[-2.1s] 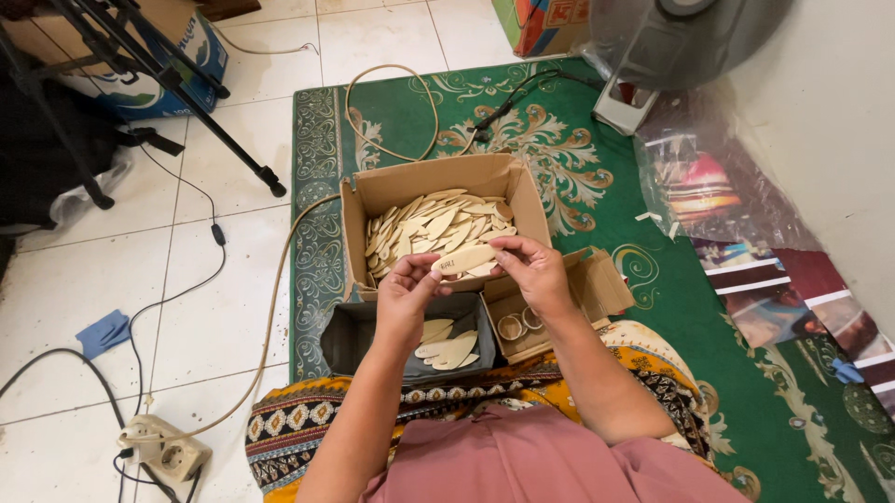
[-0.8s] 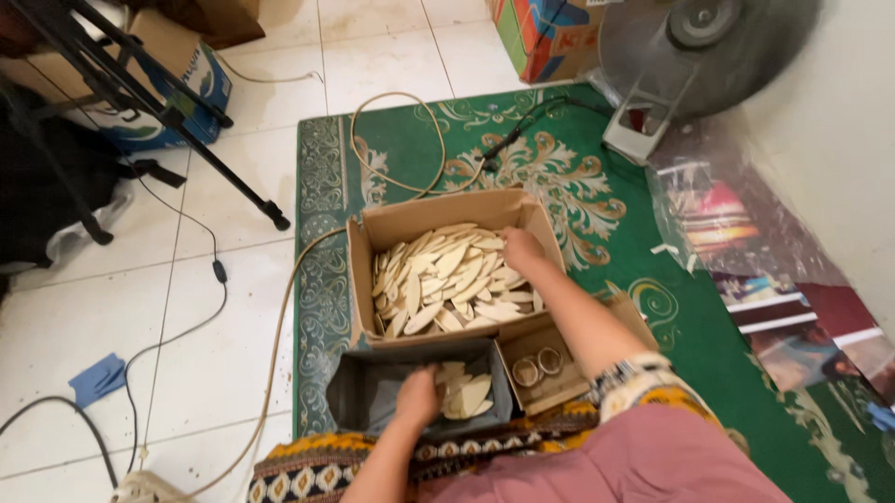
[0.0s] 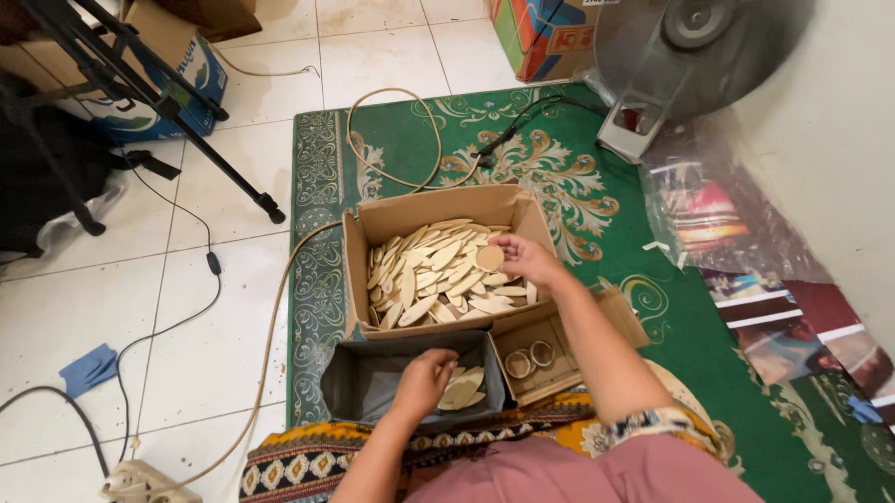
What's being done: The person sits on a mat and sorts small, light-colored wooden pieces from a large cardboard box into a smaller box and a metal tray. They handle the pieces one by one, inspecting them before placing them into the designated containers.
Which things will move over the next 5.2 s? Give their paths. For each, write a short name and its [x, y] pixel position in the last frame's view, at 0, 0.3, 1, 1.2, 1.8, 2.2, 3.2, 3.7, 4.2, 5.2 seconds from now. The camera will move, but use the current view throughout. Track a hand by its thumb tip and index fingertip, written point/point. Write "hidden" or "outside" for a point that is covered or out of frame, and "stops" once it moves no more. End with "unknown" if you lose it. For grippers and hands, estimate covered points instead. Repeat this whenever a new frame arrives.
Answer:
round wooden disc with pale rim: [489, 257] [495, 291] [489, 328] [486, 331] [494, 338] [496, 341] [504, 343] [500, 343] stops
left hand: [451, 365]/[457, 356] [461, 331]/[467, 321] [472, 334]/[469, 315] [469, 339]/[466, 318] [481, 343]/[474, 324] [480, 346]/[477, 326] [489, 344]/[493, 324] [483, 336]/[492, 326] [483, 336]/[489, 327] [471, 338]/[487, 329]
right hand: [500, 272]/[489, 245] [503, 309]/[496, 266] [499, 335]/[491, 301] [508, 320]/[489, 304] [507, 324]/[496, 310] [511, 317]/[496, 315] [508, 313]/[499, 319] [496, 316]/[490, 315] [498, 322]/[493, 321] [498, 322]/[497, 320]

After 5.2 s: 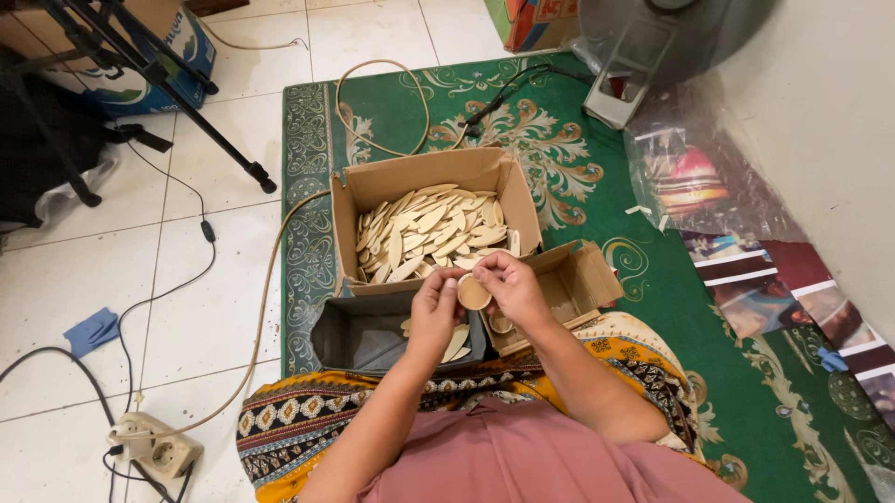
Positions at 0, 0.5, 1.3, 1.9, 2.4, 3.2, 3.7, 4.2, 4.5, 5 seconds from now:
round wooden disc with pale rim: [473, 292] [477, 295] [473, 292] [472, 288] [468, 292] [472, 290] [481, 287] [515, 301] [506, 318] [506, 318]
left hand: [450, 282]/[466, 274] [453, 286]/[459, 270] [453, 299]/[445, 280] [452, 294]/[458, 288] [436, 285]/[451, 280] [452, 277]/[457, 274] [466, 275]/[468, 273] [456, 285]/[467, 286] [459, 291]/[468, 290] [452, 281]/[460, 278]
right hand: [477, 270]/[476, 269] [478, 270]/[476, 273] [482, 266]/[479, 267] [483, 273]/[481, 267] [479, 276]/[476, 272] [482, 277]/[475, 271] [491, 273]/[483, 266] [515, 295]/[513, 292] [513, 297]/[513, 298] [468, 224]/[469, 212]

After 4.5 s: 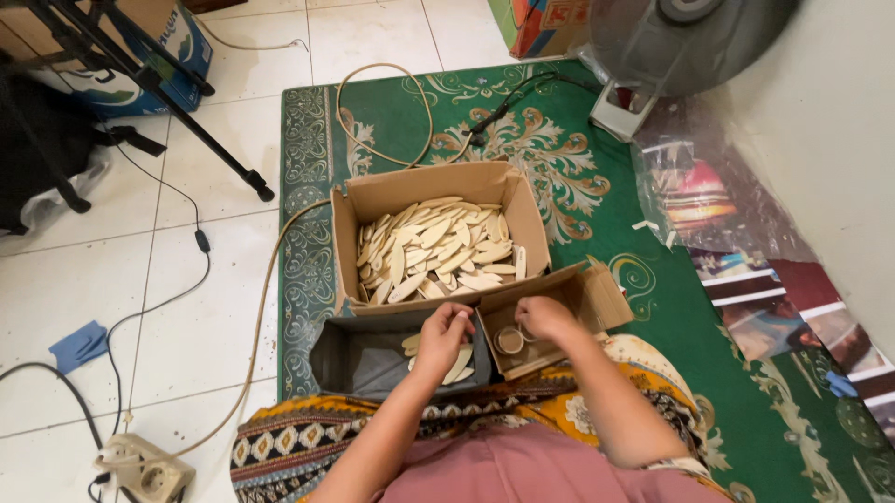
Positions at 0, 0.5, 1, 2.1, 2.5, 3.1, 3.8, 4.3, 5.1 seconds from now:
flat oval wooden piece: hidden hidden [476, 240] [506, 300] [507, 302] [502, 306] [437, 355] hidden hidden
left hand: [462, 314]/[471, 312] [455, 303]/[464, 300] [459, 300]/[468, 297] [475, 303]/[479, 294] [477, 302]/[479, 295] [476, 301]/[476, 293] [419, 335]/[417, 334] [420, 326]/[427, 323] [433, 325]/[441, 323]
right hand: [517, 318]/[517, 318] [470, 239]/[471, 227] [488, 242]/[484, 238] [527, 302]/[519, 285] [534, 303]/[522, 288] [524, 312]/[517, 294] [447, 354]/[439, 349] [483, 231]/[476, 227] [483, 251]/[479, 223]

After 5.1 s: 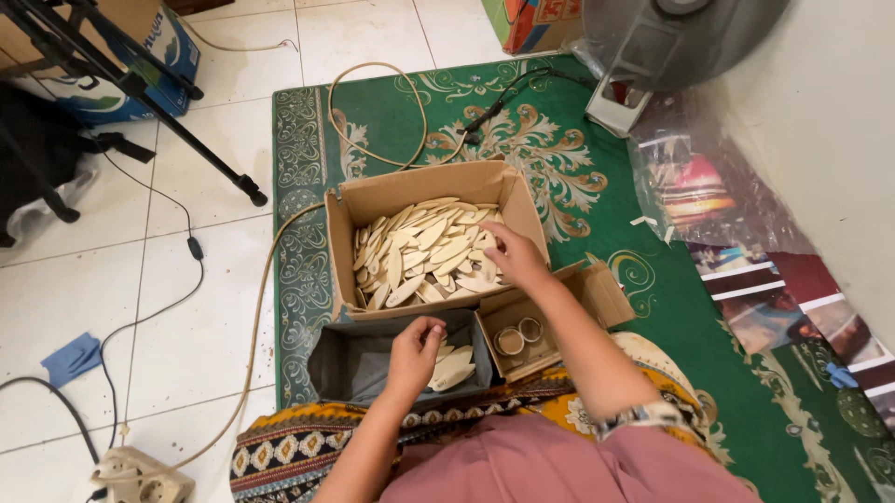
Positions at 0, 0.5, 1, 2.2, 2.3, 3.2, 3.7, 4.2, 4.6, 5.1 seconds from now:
flat oval wooden piece: [485, 242] [510, 282] [519, 290] [447, 367] [452, 370] hidden hidden hidden hidden hidden
flat oval wooden piece: hidden hidden hidden hidden hidden hidden [482, 241] [504, 271] [483, 276] [487, 289]
left hand: [437, 329]/[445, 327] [469, 299]/[469, 279] [482, 305]/[479, 289] [429, 374]/[428, 367] [428, 375]/[429, 368] [442, 343]/[449, 338] [453, 257]/[452, 243] [500, 283]/[495, 246] [478, 277]/[466, 254] [471, 299]/[467, 284]
right hand: [486, 252]/[481, 224] [538, 273]/[537, 257] [543, 284]/[544, 268] [459, 354]/[459, 356] [455, 348]/[456, 349] [499, 238]/[489, 239] [512, 240]/[505, 230] [509, 249]/[512, 238] [502, 287]/[502, 270] [511, 281]/[506, 272]

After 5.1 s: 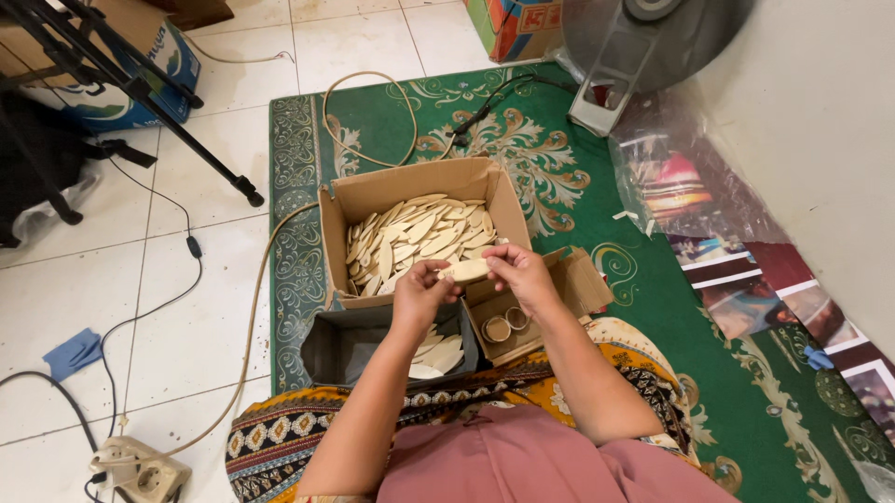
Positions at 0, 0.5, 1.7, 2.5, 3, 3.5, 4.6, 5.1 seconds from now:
flat oval wooden piece: [466, 270] [432, 348] hidden hidden hidden hidden hidden hidden
flat oval wooden piece: hidden hidden [460, 243] [482, 262] [471, 271] [475, 266] [472, 270] [467, 276]
left hand: [451, 279]/[447, 265] [420, 358]/[416, 352] [444, 251]/[437, 238] [479, 287]/[476, 282] [454, 271]/[450, 259] [445, 276]/[444, 262] [460, 276]/[463, 269] [441, 279]/[455, 270]
right hand: [488, 262]/[484, 254] [452, 339]/[446, 340] [481, 240]/[469, 231] [489, 262]/[488, 249] [486, 273]/[479, 260] [483, 277]/[485, 256] [494, 264]/[488, 265] [494, 264]/[482, 264]

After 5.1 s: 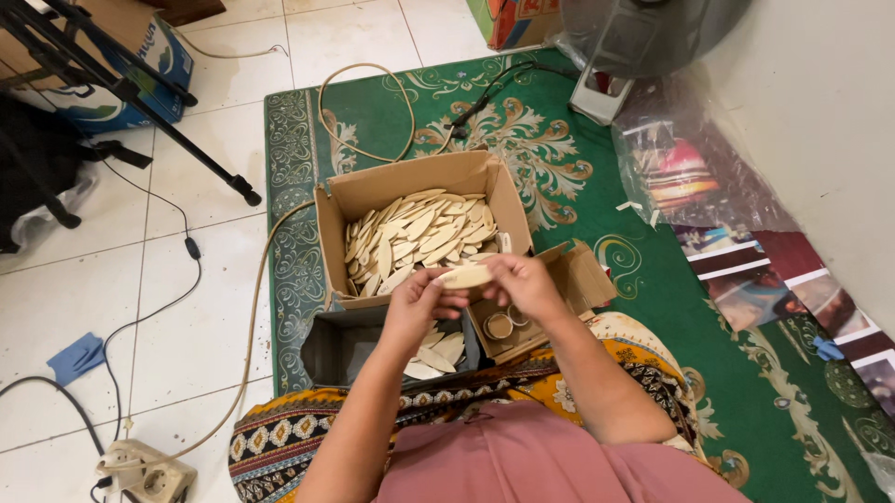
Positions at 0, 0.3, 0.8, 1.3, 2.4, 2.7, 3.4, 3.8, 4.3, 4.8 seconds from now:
flat oval wooden piece: [466, 277] [439, 333] hidden hidden hidden hidden hidden hidden hidden hidden
round wooden disc with pale rim: hidden hidden hidden hidden [464, 257] [459, 253] [476, 269] [481, 274] [482, 280] [473, 272]
left hand: [439, 281]/[453, 271] [421, 336]/[426, 330] [421, 319]/[425, 321] [420, 256]/[428, 257] [452, 262]/[454, 255] [446, 262]/[446, 249] [463, 274]/[464, 255] [469, 277]/[469, 259] [470, 278]/[470, 262] [460, 273]/[460, 258]
right hand: [493, 264]/[481, 264] [451, 317]/[441, 312] [448, 257]/[447, 262] [491, 243]/[496, 240] [475, 260]/[469, 258] [491, 244]/[484, 228] [481, 249]/[484, 249] [485, 249]/[485, 251] [477, 256]/[483, 259] [481, 257]/[477, 255]

